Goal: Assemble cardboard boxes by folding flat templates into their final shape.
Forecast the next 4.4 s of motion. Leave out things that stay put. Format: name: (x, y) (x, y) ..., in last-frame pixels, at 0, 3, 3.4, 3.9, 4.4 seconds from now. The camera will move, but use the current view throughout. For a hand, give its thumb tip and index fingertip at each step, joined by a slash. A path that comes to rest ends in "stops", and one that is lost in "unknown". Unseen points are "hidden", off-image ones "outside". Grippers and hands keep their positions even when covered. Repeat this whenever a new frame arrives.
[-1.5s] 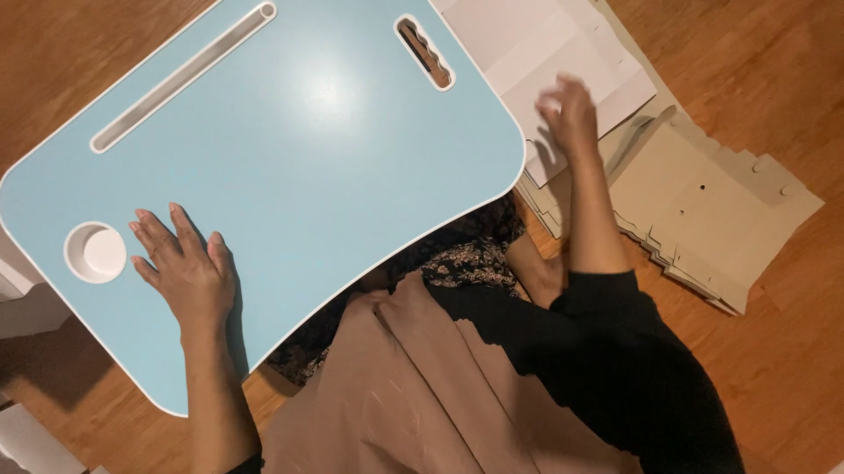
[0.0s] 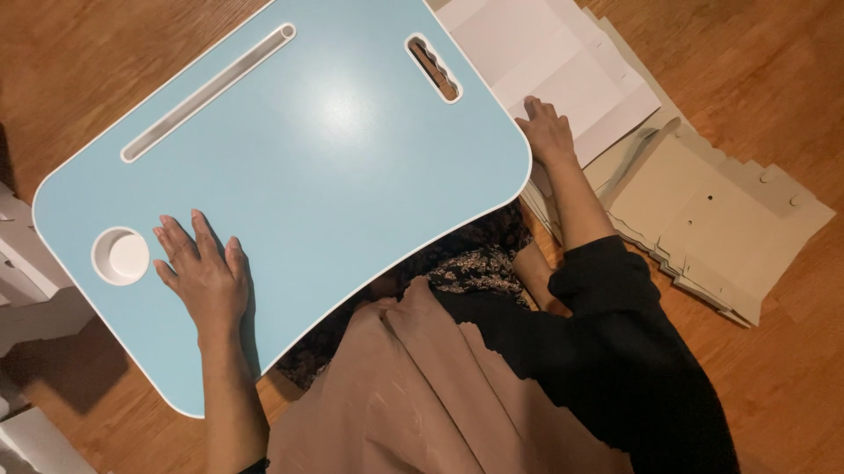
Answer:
white and tan cardboard box template: (554, 72) (254, 182) (213, 220) (254, 198) (251, 199)
right hand: (519, 119)/(524, 102) (356, 150)/(351, 117) (378, 259)/(332, 204) (403, 272)/(365, 262) (359, 236)/(348, 228)

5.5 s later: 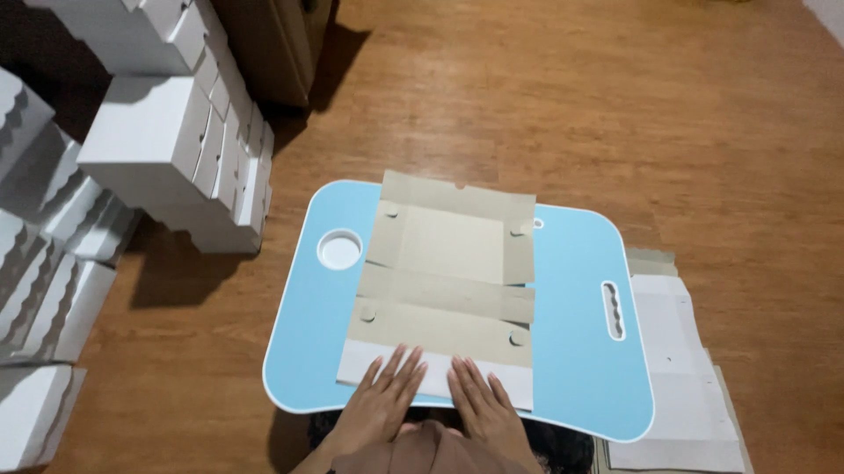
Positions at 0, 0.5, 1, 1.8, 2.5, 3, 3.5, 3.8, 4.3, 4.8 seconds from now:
white and tan cardboard box template: (444, 290) (441, 312) (440, 302) (438, 328) (441, 325) (443, 327) (458, 329) (461, 329) (459, 342) (460, 342)
left hand: (420, 420)/(426, 363) (371, 409)/(385, 386) (361, 350)/(360, 318) (366, 328)/(363, 292) (432, 373)/(426, 325) (431, 367)/(427, 319) (434, 355)/(445, 319) (444, 359)/(451, 318) (443, 353)/(439, 318) (456, 343)/(454, 307)
right hand: (442, 420)/(449, 372) (504, 417)/(496, 396) (522, 355)/(532, 329) (514, 332)/(530, 311) (457, 364)/(478, 322) (450, 361)/(469, 321) (470, 285)/(476, 252) (479, 253)/(482, 254) (466, 327)/(472, 302) (458, 335)/(461, 309)

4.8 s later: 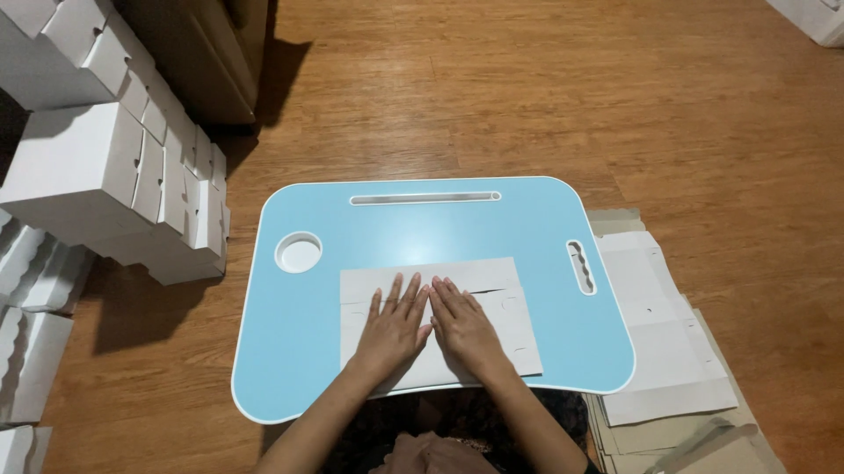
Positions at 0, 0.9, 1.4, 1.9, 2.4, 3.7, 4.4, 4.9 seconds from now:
white and tan cardboard box template: (435, 324) (430, 322) (432, 348) (434, 346) (433, 352) (426, 299) (428, 286) (420, 281)
left hand: (431, 325)/(424, 290) (371, 314)/(361, 282) (362, 348)/(352, 308) (369, 344)/(353, 304) (357, 362)/(323, 316) (344, 398)/(343, 405) (358, 389)/(355, 342) (343, 393)/(353, 397)
right hand: (432, 317)/(432, 291) (484, 305)/(498, 276) (498, 330)/(512, 297) (450, 346)/(464, 307) (514, 352)/(532, 322) (530, 388)/(514, 375) (516, 373)/(528, 321) (535, 377)/(529, 381)

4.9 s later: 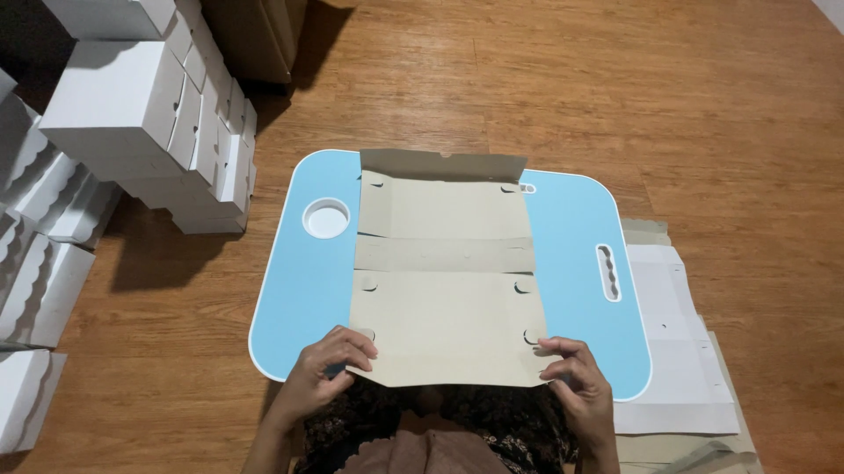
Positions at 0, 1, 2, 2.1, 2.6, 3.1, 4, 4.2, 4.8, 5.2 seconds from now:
left hand: (357, 366)/(367, 372) (422, 374)/(421, 357) (427, 380)/(468, 354) (429, 380)/(468, 354) (431, 374)/(438, 333) (350, 305)/(345, 270) (444, 333)/(436, 294) (444, 336)/(437, 297) (446, 336)/(437, 297) (407, 295)/(385, 255)
right hand: (548, 377)/(543, 380) (468, 396)/(464, 360) (540, 328)/(536, 302) (533, 327)/(531, 298) (454, 342)/(467, 302) (456, 342)/(469, 303) (546, 291)/(547, 268) (546, 270)/(555, 249) (480, 265)/(497, 238) (468, 273)/(472, 251)

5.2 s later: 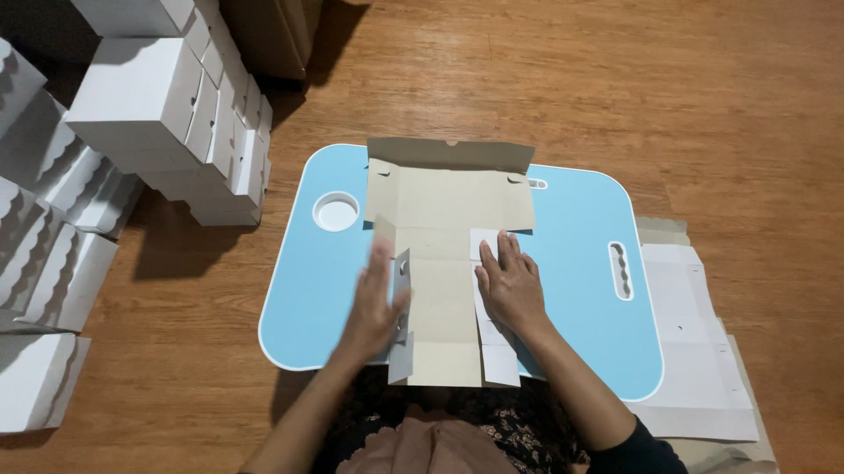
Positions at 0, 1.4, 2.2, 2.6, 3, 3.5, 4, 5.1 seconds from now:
white and tan cardboard box template: (446, 254) (453, 256) (454, 263) (455, 268) (459, 269) (468, 283) (466, 292) (460, 278)
left hand: (413, 288)/(393, 248) (486, 302)/(485, 259) (435, 230)/(443, 210) (387, 208)/(381, 194) (444, 242)/(438, 213) (448, 255)/(442, 224) (405, 203)/(391, 176) (428, 190)/(412, 158)
right hand: (476, 268)/(481, 246) (550, 225)/(550, 210) (474, 230)/(483, 206) (476, 229)/(483, 207) (476, 230)/(479, 212) (509, 191)/(519, 175) (474, 208)/(490, 189) (534, 190)/(528, 172)

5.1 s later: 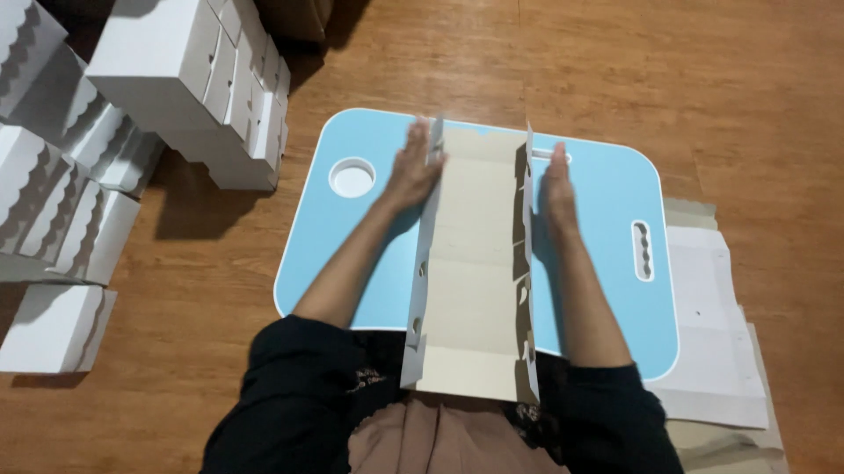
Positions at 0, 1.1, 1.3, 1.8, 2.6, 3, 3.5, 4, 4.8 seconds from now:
white and tan cardboard box template: (475, 253) (471, 233) (471, 230) (474, 231) (474, 233) (472, 233) (459, 237) (457, 238) (454, 230)
left hand: (447, 160)/(431, 127) (440, 337)/(426, 273) (435, 371)/(427, 316) (440, 355)/(433, 316) (428, 324)/(432, 309) (434, 342)/(415, 311) (408, 351)/(392, 319) (379, 298)/(389, 284) (480, 353)/(483, 338)
right hand: (558, 165)/(553, 145) (522, 327)/(544, 273) (498, 374)/(531, 315) (500, 362)/(506, 333) (514, 339)/(513, 320) (526, 336)/(524, 333) (528, 331)/(526, 342) (523, 328)/(530, 312) (496, 330)/(486, 315)

